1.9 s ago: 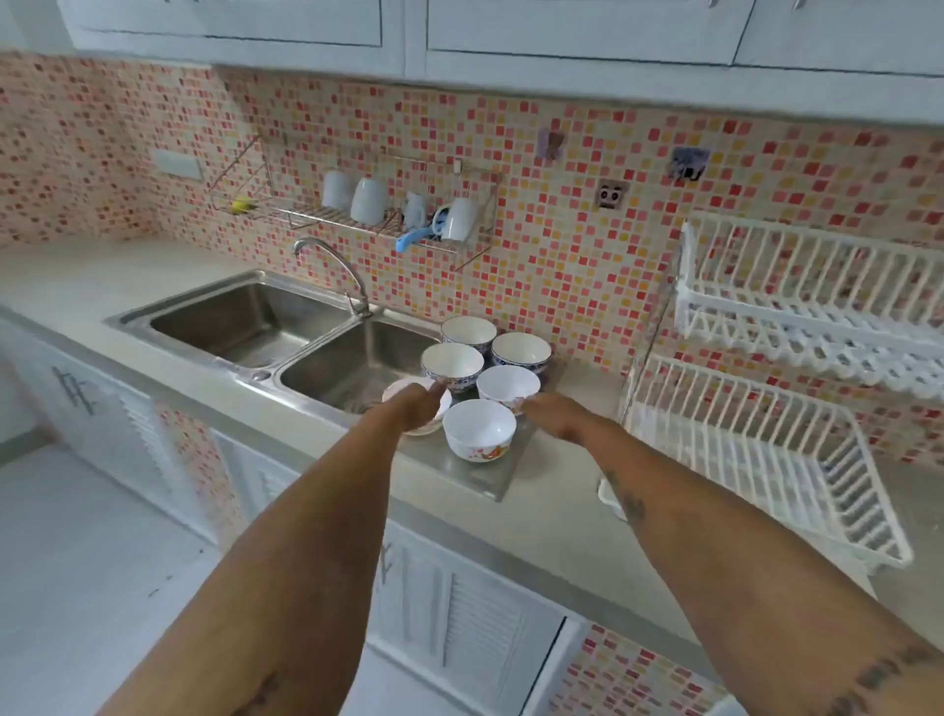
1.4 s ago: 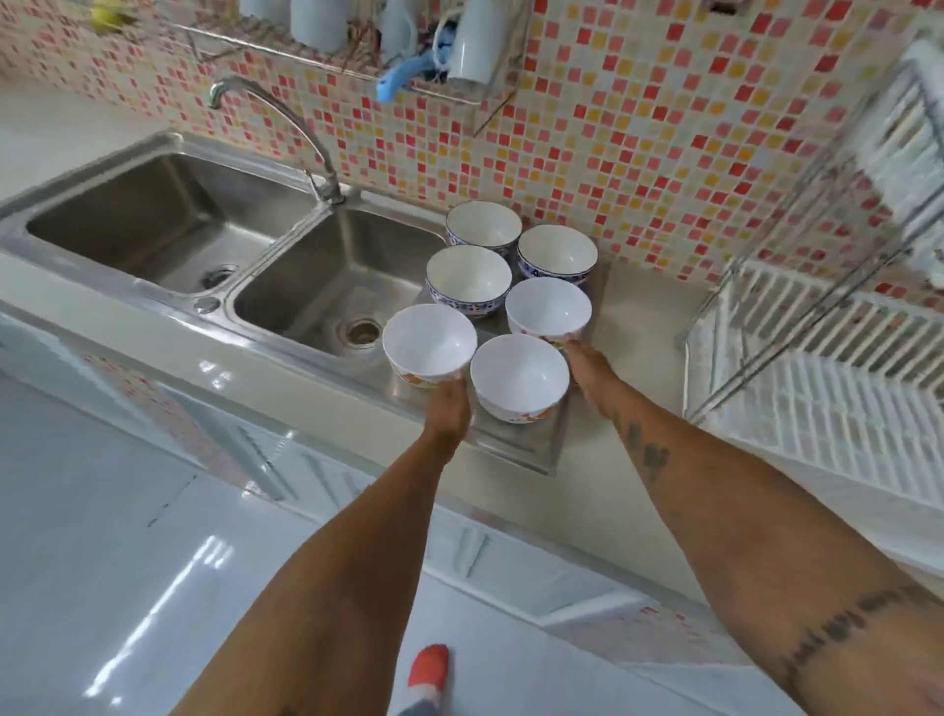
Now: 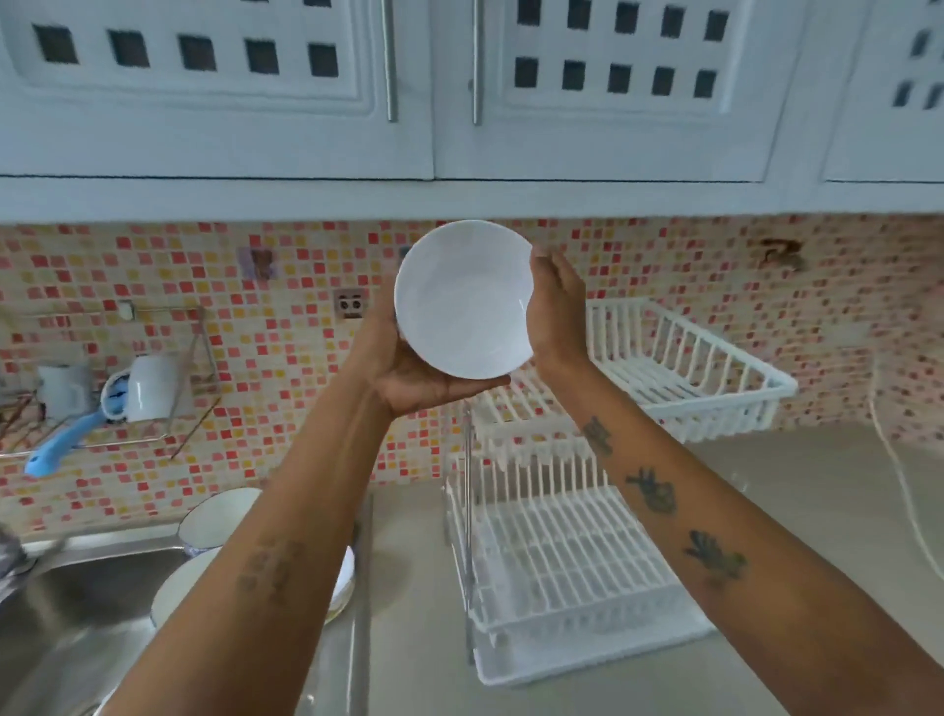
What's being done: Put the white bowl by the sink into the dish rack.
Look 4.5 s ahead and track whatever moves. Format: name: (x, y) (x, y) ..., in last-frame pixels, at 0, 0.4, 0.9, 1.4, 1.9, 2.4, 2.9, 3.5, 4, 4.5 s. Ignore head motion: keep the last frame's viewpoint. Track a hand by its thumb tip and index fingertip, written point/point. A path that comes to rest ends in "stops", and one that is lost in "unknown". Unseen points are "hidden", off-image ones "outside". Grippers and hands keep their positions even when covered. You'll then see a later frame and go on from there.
white bowl with cartoon print: (466, 300) (648, 312) (671, 356) (668, 372) (657, 381) stops
white bowl with cartoon print: outside outside outside outside outside outside outside (153, 706) (192, 483) (595, 281)
left hand: (431, 267)/(490, 290) (659, 266)/(643, 298) (708, 388)/(647, 333) (689, 399)/(642, 329) (551, 325)/(495, 297) (13, 522)/(28, 540) outside outside/(124, 712) (137, 448)/(189, 446) (545, 241)/(575, 270)
right hand: (537, 250)/(509, 274) (712, 256)/(666, 296) (682, 330)/(686, 349) (689, 352)/(694, 359) (581, 274)/(567, 283) (161, 471)/(168, 494) (184, 645)/(195, 642) (218, 669)/(211, 657) (267, 449)/(256, 433) (640, 254)/(630, 245)

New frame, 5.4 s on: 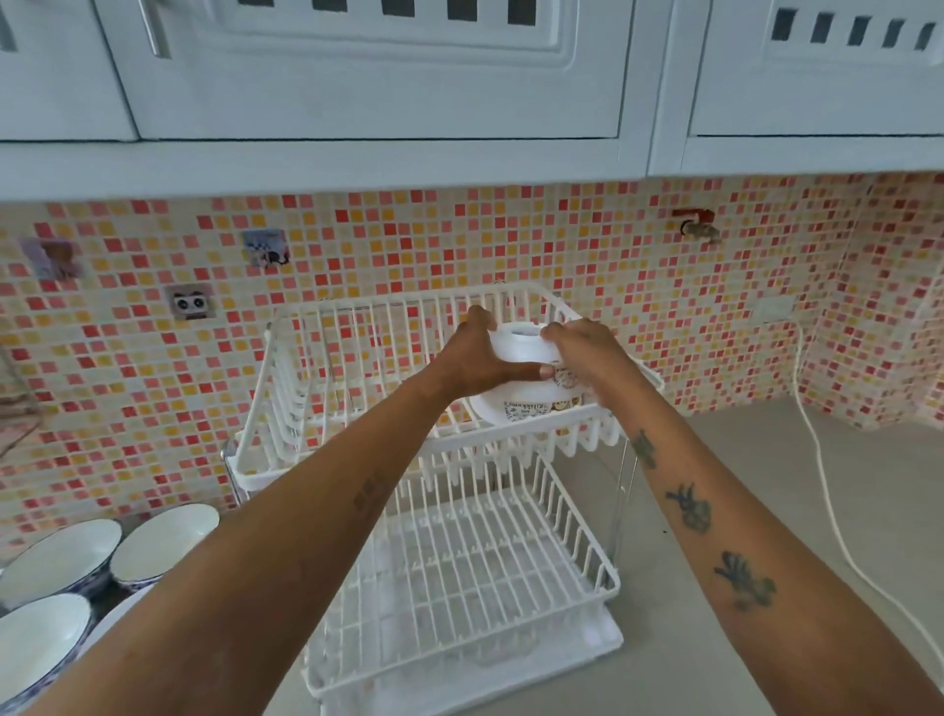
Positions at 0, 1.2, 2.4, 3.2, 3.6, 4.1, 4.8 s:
white bowl with cartoon print: (112, 619) (112, 619) (147, 635) (204, 266) (495, 245) (541, 292) (547, 361)
left hand: (547, 369)/(497, 326) outside (114, 680)/(112, 670) (126, 277)/(227, 265) (409, 217)/(475, 229) (547, 335)/(509, 263) (546, 407)/(527, 326)
right hand: (543, 326)/(545, 337) outside (196, 619)/(205, 605) (307, 271)/(298, 220) (560, 277)/(566, 218) (603, 243)/(556, 285) (550, 325)/(551, 316)

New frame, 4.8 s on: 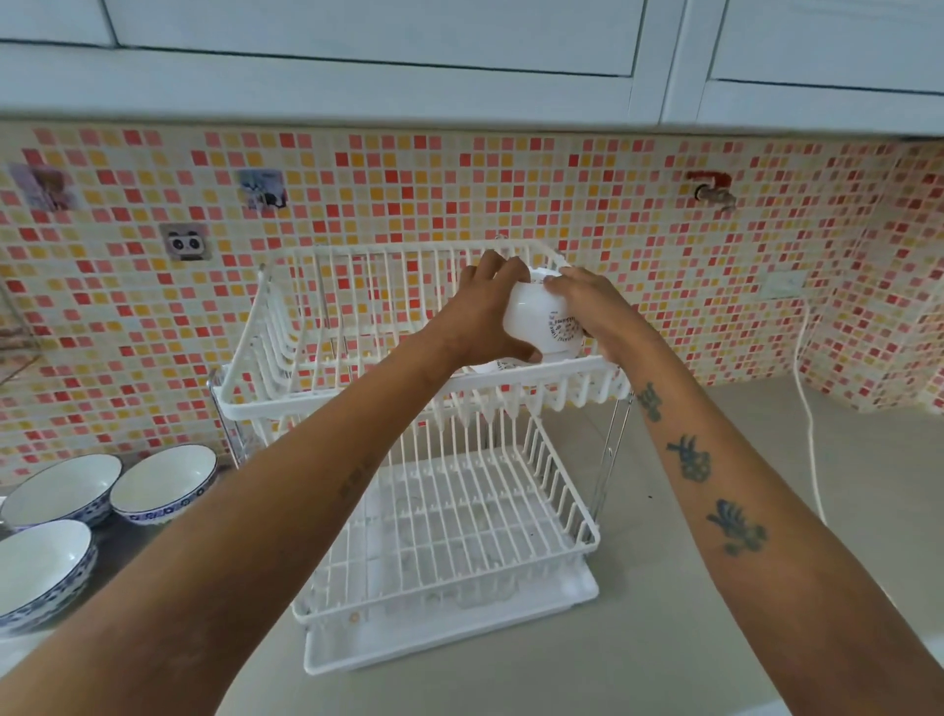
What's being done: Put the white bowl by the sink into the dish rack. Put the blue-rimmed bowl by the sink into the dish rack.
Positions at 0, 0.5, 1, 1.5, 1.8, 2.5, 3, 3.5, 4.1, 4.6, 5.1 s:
white bowl with cartoon print: (541, 314) (498, 304) stops
blue-rimmed patterned bowl: (41, 574) (41, 574) (41, 574) (41, 574) (35, 575) (56, 580) outside (258, 209) (373, 298) (381, 351) (363, 359)
left hand: (537, 361)/(524, 279) (456, 244)/(430, 218) outside outside outside outside outside (142, 159)/(239, 205) (370, 285)/(338, 275) (379, 381)/(378, 293) (376, 362)/(362, 264)
right hand: (547, 278)/(550, 270) (485, 236)/(477, 203) outside (37, 523)/(57, 531) (58, 554)/(68, 544) (67, 583)/(89, 540) outside (310, 249)/(307, 166) (383, 253)/(381, 270) (387, 333)/(396, 306) (397, 299)/(406, 273)

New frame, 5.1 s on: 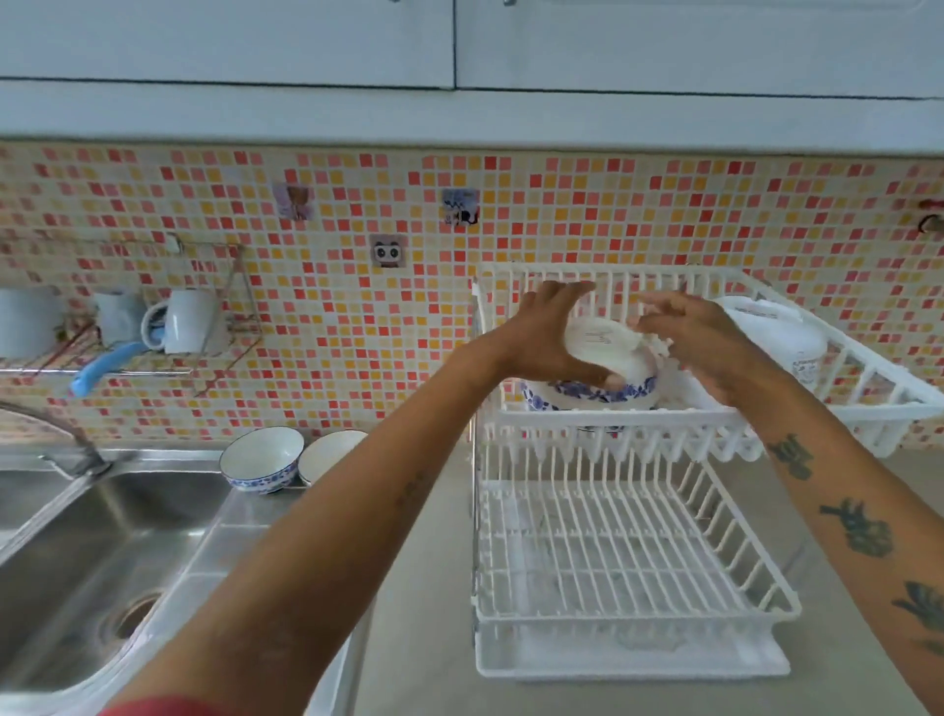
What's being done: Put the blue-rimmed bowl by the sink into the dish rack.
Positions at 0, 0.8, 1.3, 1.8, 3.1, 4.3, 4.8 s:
blue-rimmed patterned bowl: (330, 456) (330, 456) (330, 456) (337, 463) (451, 268) (599, 344) (598, 352)
left hand: (614, 383)/(592, 284) (255, 406)/(258, 424) (300, 456)/(302, 486) (316, 479)/(314, 476) (388, 239)/(457, 249) (611, 370)/(572, 292) (610, 380)/(568, 290)
right hand: (627, 322)/(628, 296) (295, 397)/(294, 386) (339, 459)/(368, 462) (347, 482)/(370, 455) (526, 258)/(514, 192) (624, 300)/(623, 331) (621, 319)/(628, 338)

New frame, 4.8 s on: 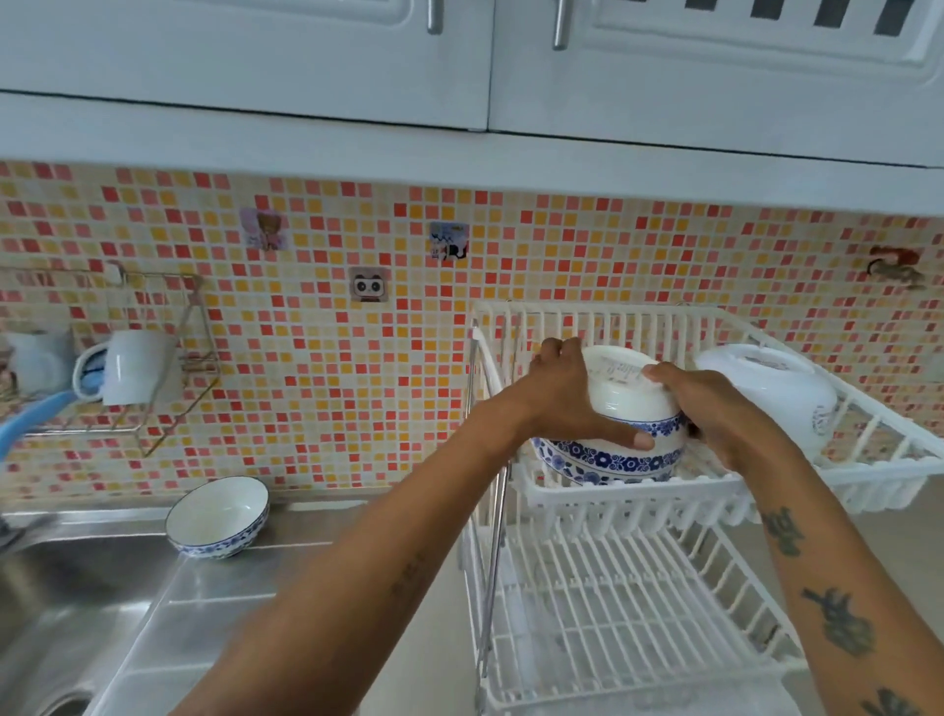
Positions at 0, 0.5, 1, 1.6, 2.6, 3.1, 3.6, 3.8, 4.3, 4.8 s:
blue-rimmed patterned bowl: (218, 517) (218, 517) (218, 517) (212, 513) (242, 429) (511, 334) (662, 342) (637, 358) (627, 380) (644, 402)
left hand: (645, 442)/(584, 339) (358, 340)/(363, 355) (125, 500)/(141, 529) (186, 525)/(180, 538) unknown
right hand: (642, 371)/(643, 387) (394, 291)/(386, 281) (210, 486)/(226, 493) (236, 523)/(264, 510) (316, 450)/(319, 387) (657, 290)/(600, 280) (724, 308)/(682, 315) (685, 333)/(657, 333) (664, 365)/(658, 361) (704, 399)/(717, 339)

